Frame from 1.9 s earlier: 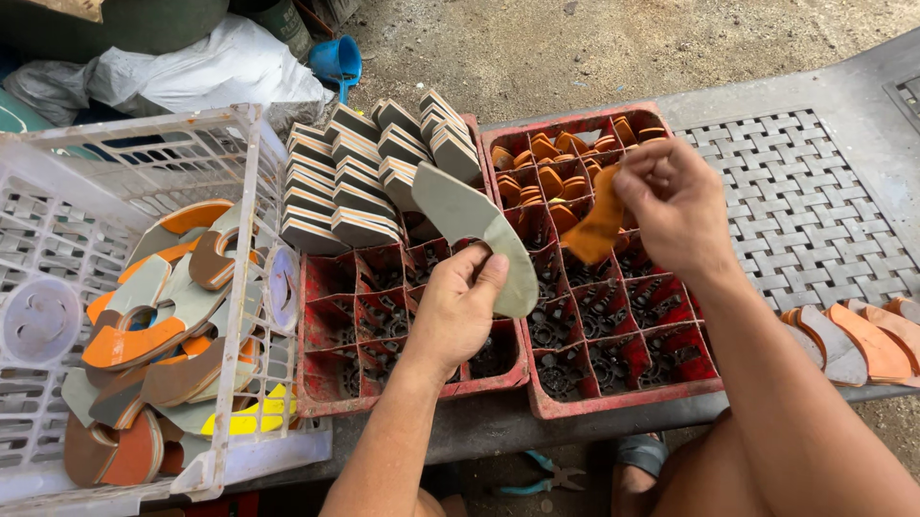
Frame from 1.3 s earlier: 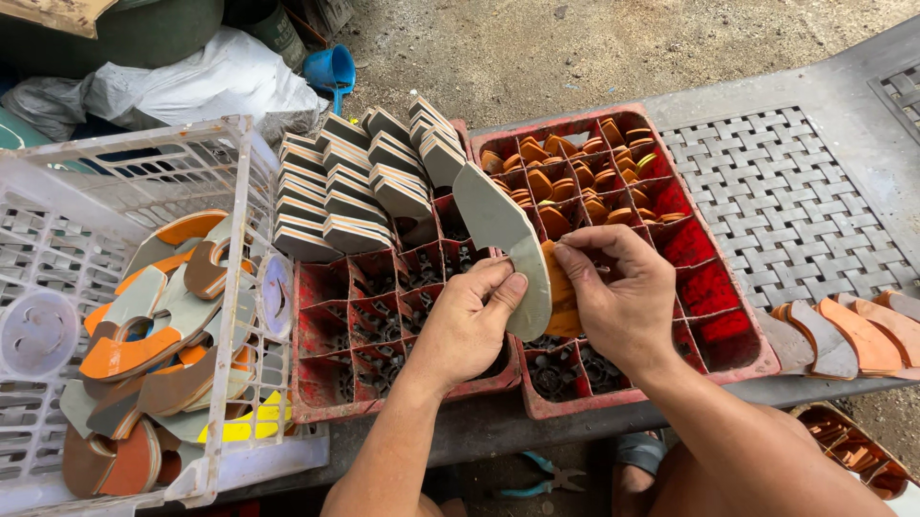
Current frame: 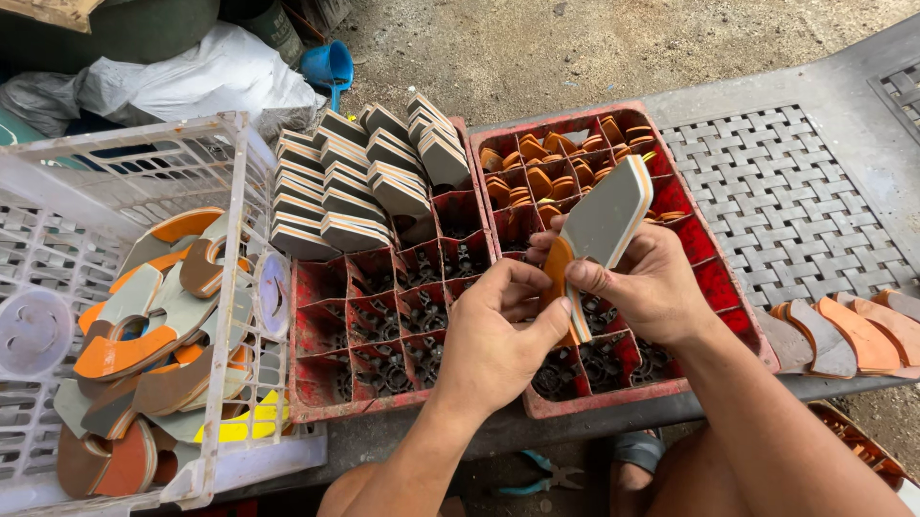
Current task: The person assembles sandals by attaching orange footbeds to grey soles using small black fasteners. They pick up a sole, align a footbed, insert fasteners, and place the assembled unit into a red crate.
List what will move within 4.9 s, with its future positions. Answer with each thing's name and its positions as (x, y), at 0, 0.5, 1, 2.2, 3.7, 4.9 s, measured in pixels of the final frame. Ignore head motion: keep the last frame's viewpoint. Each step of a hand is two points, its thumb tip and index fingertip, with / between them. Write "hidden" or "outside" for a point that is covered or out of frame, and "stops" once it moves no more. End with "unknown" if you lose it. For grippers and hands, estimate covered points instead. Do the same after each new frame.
grey knife-shaped layered sole: (595, 241) (594, 241) (589, 238) (553, 238) (547, 235) (618, 270)
curved orange footbed piece: (558, 273) (553, 273) (550, 271) (542, 286) (540, 283) (557, 295)
left hand: (573, 306)/(552, 285) (568, 300)/(547, 270) (562, 297)/(544, 267) (554, 285)/(529, 267) (556, 293)/(532, 276) (575, 313)/(525, 267)
right hand: (576, 266)/(560, 222) (563, 264)/(558, 228) (556, 265)/(549, 238) (566, 346)/(535, 211) (559, 350)/(535, 228) (563, 294)/(558, 258)

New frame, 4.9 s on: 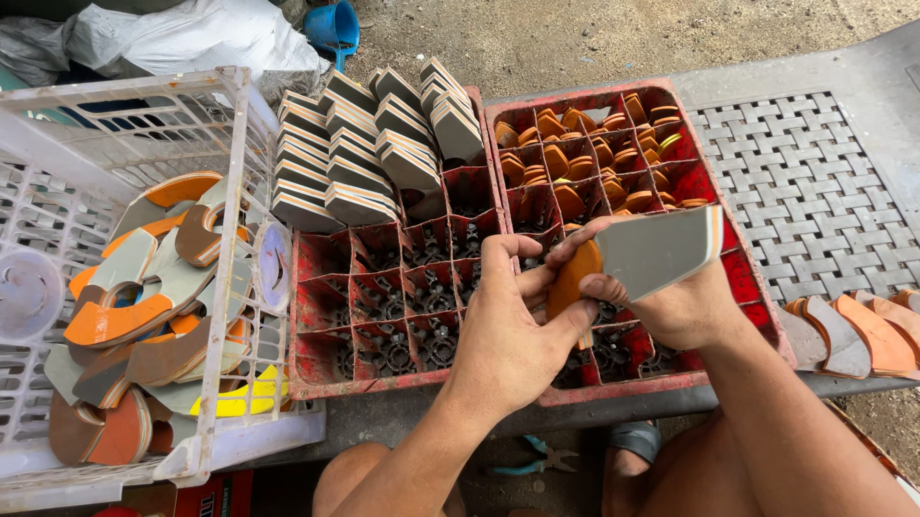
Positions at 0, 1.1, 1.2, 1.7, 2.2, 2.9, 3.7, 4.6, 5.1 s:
grey knife-shaped layered sole: (640, 261) (644, 227) (625, 222) (601, 209) (605, 206) (589, 223) (494, 204) (501, 208) (509, 211)
curved orange footbed piece: (574, 284) (628, 291) (618, 280) (613, 279) (568, 264) (558, 272) (507, 273) stops
left hand: (592, 304)/(540, 254) (612, 351)/(623, 293) (615, 350)/(619, 283) (609, 326)/(589, 262) (597, 296)/(568, 251) (577, 294)/(567, 279) (508, 246)/(515, 223) (511, 244)/(519, 229) (517, 246)/(525, 232)
right hand: (580, 284)/(576, 246) (661, 254)/(611, 254) (642, 244)/(592, 228) (625, 233)/(629, 231) (602, 250)/(594, 228) (593, 260)/(578, 237) (580, 199)/(585, 185) (571, 198)/(570, 191) (570, 195)/(579, 191)

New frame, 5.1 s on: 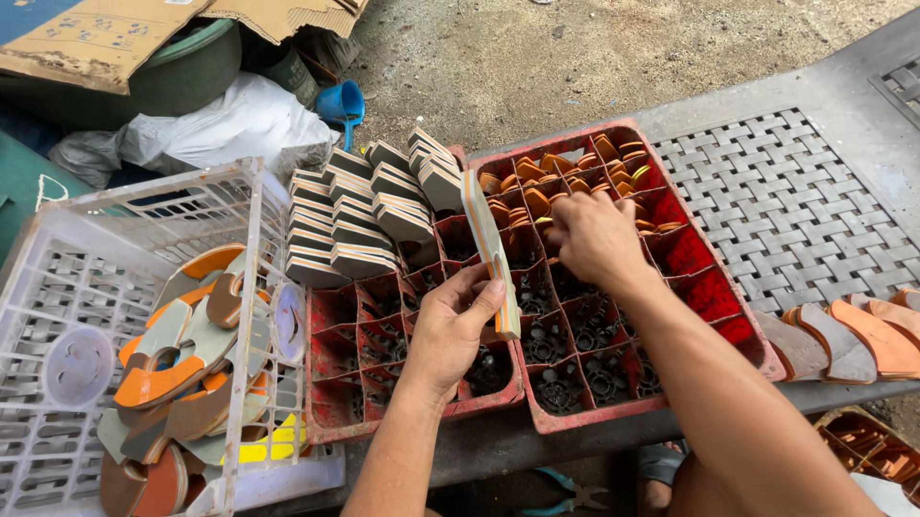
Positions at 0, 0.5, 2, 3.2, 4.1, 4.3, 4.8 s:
grey knife-shaped layered sole: (490, 250) (495, 250) (529, 262) (531, 276) (549, 243) (551, 242) (561, 233)
curved orange footbed piece: (497, 302) (506, 306) (529, 322) (524, 340) hidden hidden hidden
curved orange footbed piece: hidden (590, 288) (549, 312) (549, 350) (550, 315) (553, 316) (548, 299)
left hand: (499, 280)/(509, 266) (506, 285)/(521, 273) (538, 304)/(542, 280) (531, 330)/(534, 309) (540, 331)/(547, 293) (540, 331)/(549, 293) (567, 350)/(547, 298)
right hand: (554, 227)/(562, 223) (574, 267)/(563, 240) (545, 286)/(544, 261) (558, 316)/(544, 292) (579, 283)/(591, 269) (582, 283)/(586, 264) (577, 273)/(594, 270)

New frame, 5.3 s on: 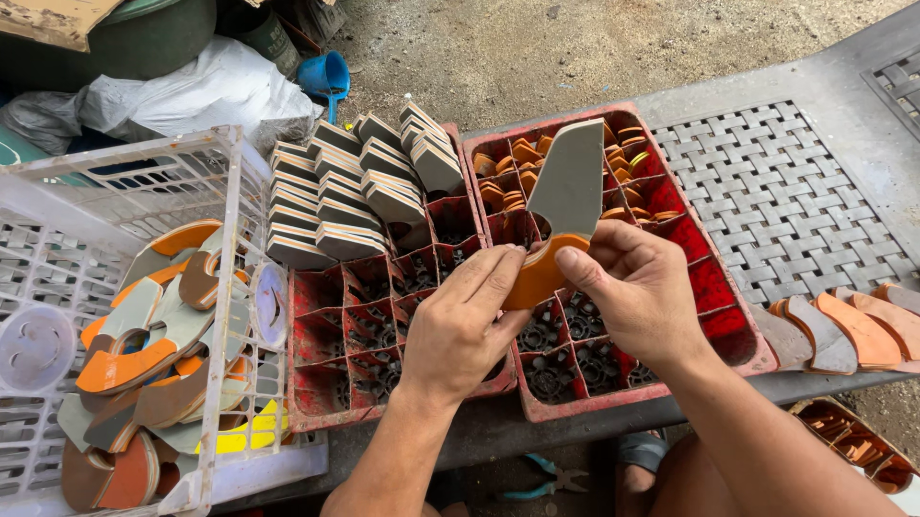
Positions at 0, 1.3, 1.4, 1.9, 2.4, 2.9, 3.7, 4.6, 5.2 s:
grey knife-shaped layered sole: (565, 208) (573, 253) (563, 251) (548, 253) (538, 251) (601, 283) (384, 238) (154, 271) (154, 271)
curved orange footbed piece: hidden (536, 282) (535, 284) (532, 290) (559, 315) (588, 342) hidden hidden hidden
curved orange footbed piece: (543, 273) hidden hidden hidden (554, 295) (615, 342) (343, 314) (116, 290) (116, 290)
left hand: (530, 312)/(521, 246) (563, 320)/(556, 295) (564, 326)/(560, 304) (562, 319)/(557, 302) (558, 311)/(566, 305) (532, 294)/(614, 333) (291, 286)/(335, 276) (345, 247)/(327, 254) (361, 232)/(333, 261)
right hand: (565, 253)/(561, 232) (545, 281)/(535, 262) (538, 285)/(529, 268) (533, 278)/(527, 253) (551, 255)/(529, 248) (668, 198)/(567, 247) (672, 193)/(659, 217) (583, 232)/(590, 231) (579, 262)/(584, 250)

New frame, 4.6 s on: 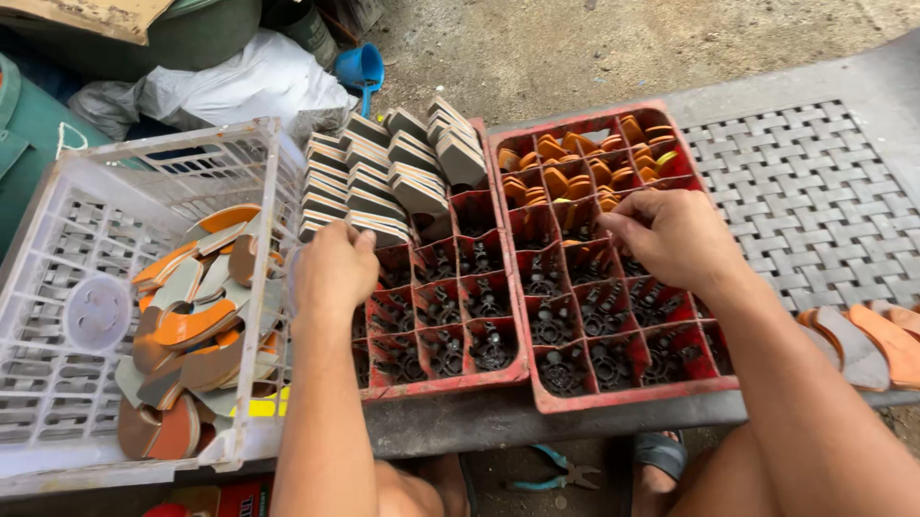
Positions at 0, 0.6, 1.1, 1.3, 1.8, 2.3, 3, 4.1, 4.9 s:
grey knife-shaped layered sole: (328, 237) (330, 230) (523, 256) (590, 238) (509, 235) (469, 231) (483, 232) (462, 233) (470, 234)
curved orange footbed piece: hidden hidden hidden hidden hidden hidden hidden (587, 215) (541, 276)
left hand: (372, 228)/(356, 234) (388, 215)/(362, 242) (566, 265)/(513, 278) (543, 265)/(558, 240) (511, 281)/(522, 272) (482, 265)/(491, 258) (496, 269)/(502, 258) (482, 258)/(506, 256) (498, 269)/(519, 258)
right hand: (608, 221)/(616, 221) (601, 252)/(608, 240) (575, 289)/(567, 256) (611, 225)/(595, 210) (556, 219)/(541, 204) (595, 232)/(585, 223) (579, 235)/(578, 227) (601, 159)/(596, 138) (533, 262)/(533, 220)

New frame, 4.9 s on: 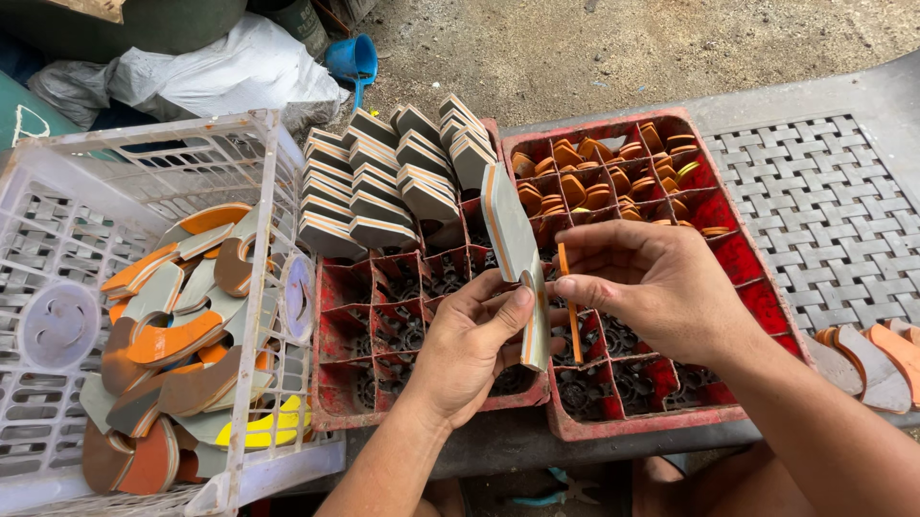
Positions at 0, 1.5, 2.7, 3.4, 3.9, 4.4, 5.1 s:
grey knife-shaped layered sole: (519, 263) (546, 266) (524, 270) (537, 271) (545, 246) (568, 235) (568, 232)
curved orange footbed piece: (571, 302) (561, 320) (543, 326) (556, 333) (556, 313) (553, 305) (553, 302)
left hand: (525, 292)/(544, 279) (551, 323)/(555, 278) (538, 329)/(538, 292) (547, 344)/(553, 308) (563, 329)/(550, 296) (576, 365)/(551, 288) (578, 355)/(548, 274)
right hand: (565, 287)/(561, 240) (560, 290)/(556, 266) (545, 407)/(538, 246) (572, 306)/(550, 294) (565, 272)/(578, 281) (590, 276)/(604, 264) (586, 275)/(608, 265)

